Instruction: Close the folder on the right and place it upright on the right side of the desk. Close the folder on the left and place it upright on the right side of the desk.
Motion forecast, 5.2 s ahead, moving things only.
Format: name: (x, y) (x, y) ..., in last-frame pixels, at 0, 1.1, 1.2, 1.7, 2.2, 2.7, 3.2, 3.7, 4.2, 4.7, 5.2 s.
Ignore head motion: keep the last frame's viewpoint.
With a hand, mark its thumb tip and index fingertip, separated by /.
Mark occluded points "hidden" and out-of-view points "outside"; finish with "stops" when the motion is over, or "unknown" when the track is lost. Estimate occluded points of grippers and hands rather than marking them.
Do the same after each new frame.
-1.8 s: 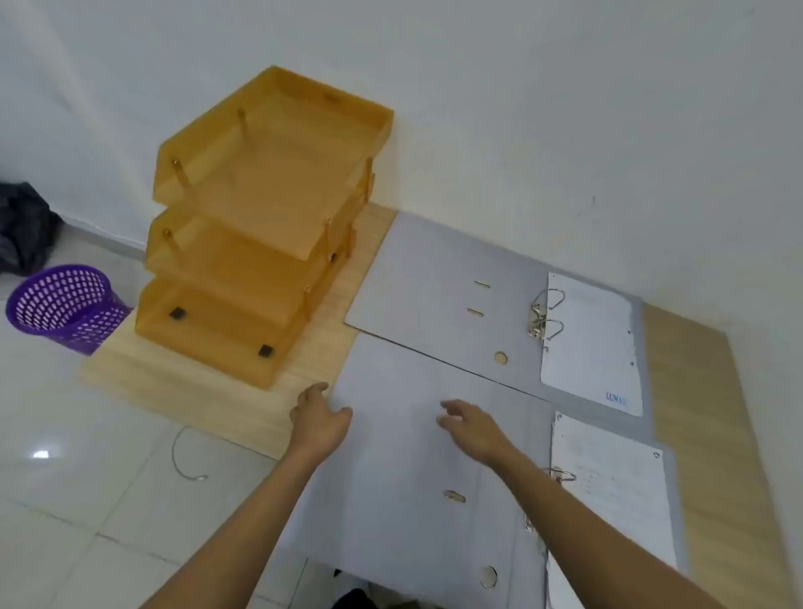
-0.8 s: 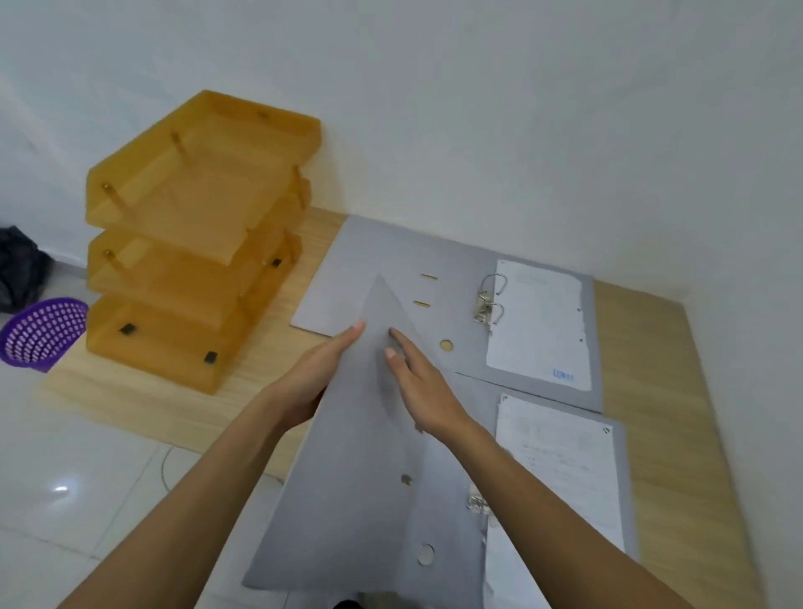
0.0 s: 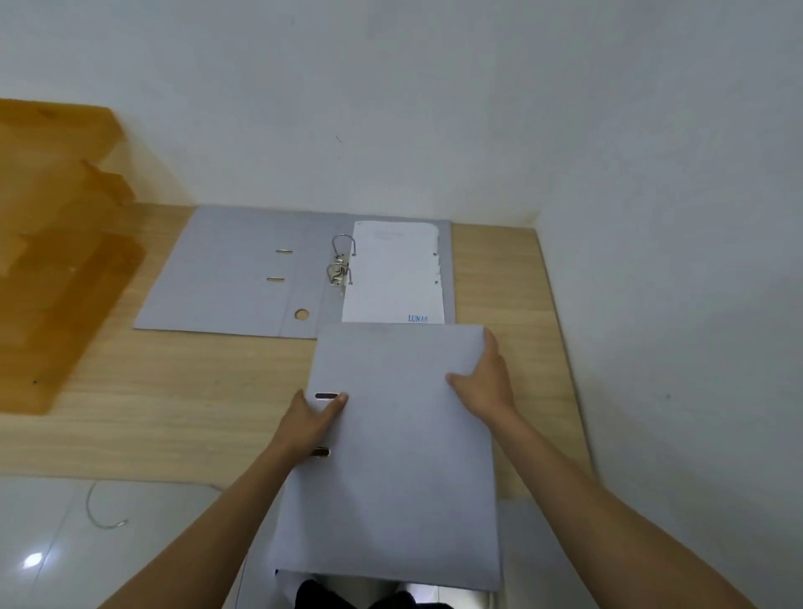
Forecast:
grey lever arch folder: (395, 452) (436, 433) (450, 423) (542, 286) (569, 263) (589, 237) (584, 229) (601, 232) stops
grey lever arch folder: (305, 272) (305, 272) (305, 272) (305, 272) (305, 272) (305, 272) (305, 272) (305, 272) (305, 272) (305, 272) (323, 295)
left hand: (347, 393)/(324, 388) (402, 330)/(431, 356) (434, 328)/(460, 355) (538, 302)/(528, 241) (579, 309)/(556, 228) (612, 272)/(585, 203) (615, 258)/(590, 201) (561, 275)/(559, 252) (350, 284)/(359, 275) (204, 316)/(211, 310) (171, 341)/(140, 322)
right hand: (450, 374)/(485, 330) (458, 349)/(475, 348) (476, 329)/(476, 336) (561, 238)/(574, 216) (613, 274)/(611, 254) (641, 260)/(649, 239) (630, 254)/(650, 236) (591, 283)/(600, 267) (394, 276)/(396, 264) (251, 297)/(256, 286) (244, 342)/(263, 317)

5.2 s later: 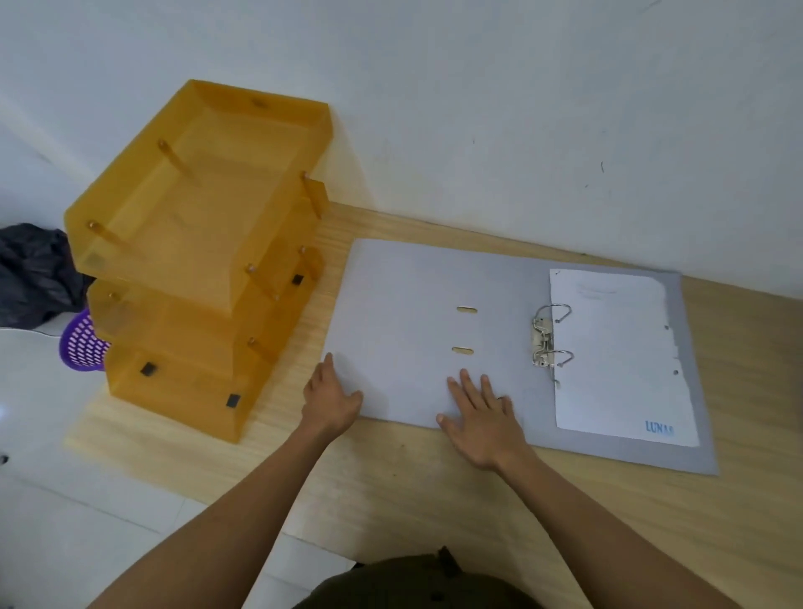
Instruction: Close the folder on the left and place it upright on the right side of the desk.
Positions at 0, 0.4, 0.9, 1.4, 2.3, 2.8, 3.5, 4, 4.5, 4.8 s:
grey lever arch folder: (514, 349) (514, 370) (491, 369) (548, 376) (594, 399) (613, 411) outside outside outside outside
left hand: (360, 392)/(325, 357) (347, 372)/(317, 360) (357, 302)/(356, 280) (523, 282)/(527, 262) (564, 430)/(515, 383) (541, 374)/(553, 418) outside outside outside outside
right hand: (440, 413)/(453, 375) (419, 404)/(431, 376) (384, 324)/(396, 297) (520, 278)/(526, 251) (617, 422)/(631, 377) (625, 427)/(632, 401) outside outside outside outside

